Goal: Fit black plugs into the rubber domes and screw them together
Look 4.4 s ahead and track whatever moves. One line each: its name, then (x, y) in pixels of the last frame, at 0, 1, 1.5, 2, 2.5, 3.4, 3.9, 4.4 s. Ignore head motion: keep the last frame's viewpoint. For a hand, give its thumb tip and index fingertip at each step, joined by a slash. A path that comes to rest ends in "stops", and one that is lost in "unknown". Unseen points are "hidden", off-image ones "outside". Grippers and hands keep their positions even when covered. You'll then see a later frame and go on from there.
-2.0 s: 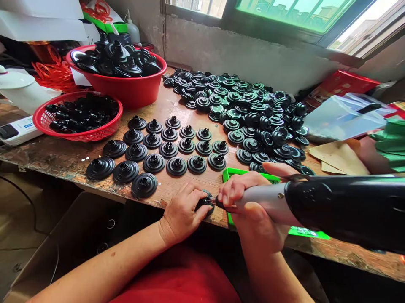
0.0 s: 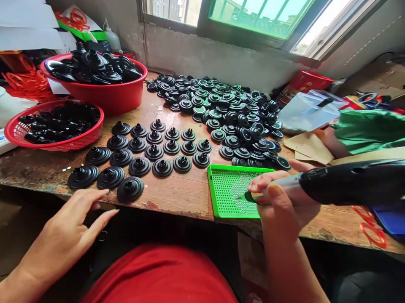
electric screwdriver: (310, 187) (325, 210) (250, 187) (250, 184) (272, 188) (313, 194) (286, 189) (250, 182)
black rubber dome with plug: (130, 189) (190, 201) (189, 199) (189, 199) (142, 229) hidden hidden hidden
black rubber dome with plug: (162, 167) (162, 167) (162, 167) (162, 167) (162, 167) (182, 193) (190, 200) (189, 199)
left hand: (114, 215)/(113, 195) (192, 199)/(191, 193) (191, 197)/(190, 194) (191, 197)/(190, 195) (149, 223)/(152, 218) (182, 189)/(186, 187) (192, 199)/(193, 193) (193, 199)/(194, 193)
right hand: (267, 180)/(291, 162) (279, 204)/(271, 182) (205, 190)/(209, 175) (209, 193)/(205, 191) unknown

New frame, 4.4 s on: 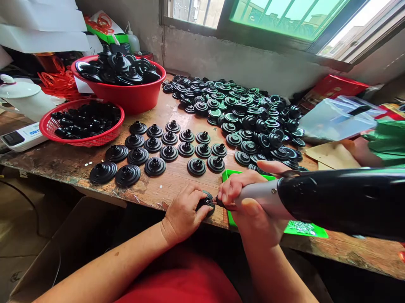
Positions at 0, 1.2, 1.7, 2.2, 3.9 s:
electric screwdriver: (291, 196) hidden hidden (269, 198) (404, 230)
black rubber dome with plug: (196, 167) (196, 167) (196, 167) (196, 167) (207, 206)

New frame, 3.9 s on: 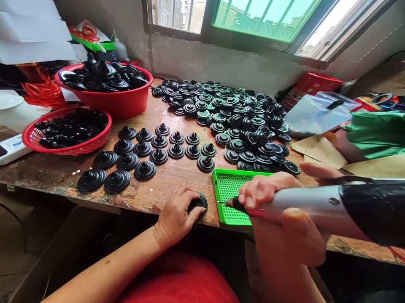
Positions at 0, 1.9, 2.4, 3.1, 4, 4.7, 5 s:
electric screwdriver: (342, 210) (319, 187) (313, 183) (331, 192) (261, 201) (286, 221) (287, 222)
black rubber dome with plug: (197, 205) (128, 237) hidden hidden hidden hidden hidden
black rubber dome with plug: (145, 171) (145, 171) (146, 170) (197, 206) stops
left hand: (199, 204)/(200, 198) (139, 229)/(143, 221) (150, 171)/(152, 161) (200, 208)/(204, 194) (199, 205)/(199, 206) stops
right hand: (279, 203)/(261, 186) (275, 186)/(293, 153) (267, 178)/(289, 161) (283, 186)/(306, 164) (216, 205)/(229, 171) (233, 230)/(227, 203) (234, 228)/(225, 207)

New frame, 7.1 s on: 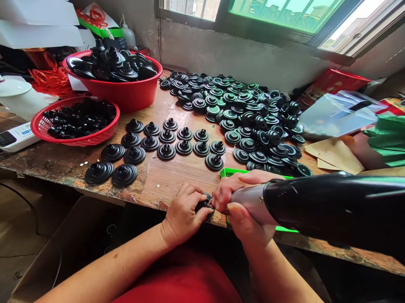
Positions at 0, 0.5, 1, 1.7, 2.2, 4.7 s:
electric screwdriver: hidden (302, 198) (348, 216) (350, 209) (404, 236) hidden
black rubber dome with plug: (124, 175) (124, 175) (121, 176) (201, 203) (203, 203) (98, 239)
left hand: (209, 204)/(208, 204) (205, 211)/(206, 207) (119, 183)/(117, 166) (200, 201)/(204, 196) (203, 202)/(205, 196) (117, 210)/(115, 192)

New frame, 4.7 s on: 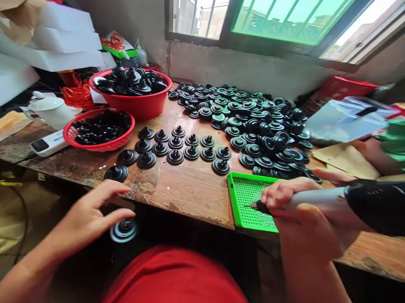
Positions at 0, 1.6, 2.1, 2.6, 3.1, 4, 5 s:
electric screwdriver: hidden (333, 208) (281, 193) (266, 189) (309, 205) (363, 218) (301, 200)
black rubber dome with plug: (116, 174) (206, 205) (206, 206) (206, 205) (179, 221) hidden hidden
black rubber dome with plug: (127, 157) (127, 157) (127, 157) (127, 157) (127, 157) (140, 181) (213, 207)
left hand: (135, 207)/(132, 191) (208, 203)/(209, 197) (209, 203)/(209, 199) (206, 201)/(209, 200) (193, 217)/(191, 213) (143, 177)/(144, 172) (218, 207)/(218, 203)

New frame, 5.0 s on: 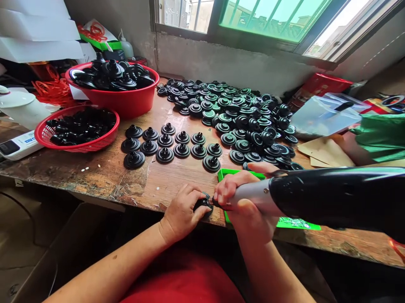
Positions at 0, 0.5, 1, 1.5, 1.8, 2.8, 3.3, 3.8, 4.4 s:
electric screwdriver: (285, 195) (274, 190) (264, 186) (351, 200) (344, 208) (351, 225) (274, 194) (301, 198) (346, 203)
black rubber dome with plug: (203, 205) (203, 206) (203, 206) (100, 238) hidden hidden hidden hidden hidden
black rubber dome with plug: (134, 159) (134, 159) (134, 159) (134, 159) (134, 159) (203, 207) (202, 206) (203, 207) (140, 222)
left hand: (208, 205)/(208, 201) (206, 203)/(207, 202) (209, 205)/(208, 201) (122, 202)/(122, 188) (134, 162)/(130, 150) (205, 205)/(208, 198) (206, 205)/(206, 201) (205, 203)/(206, 201) (147, 220)/(149, 216)

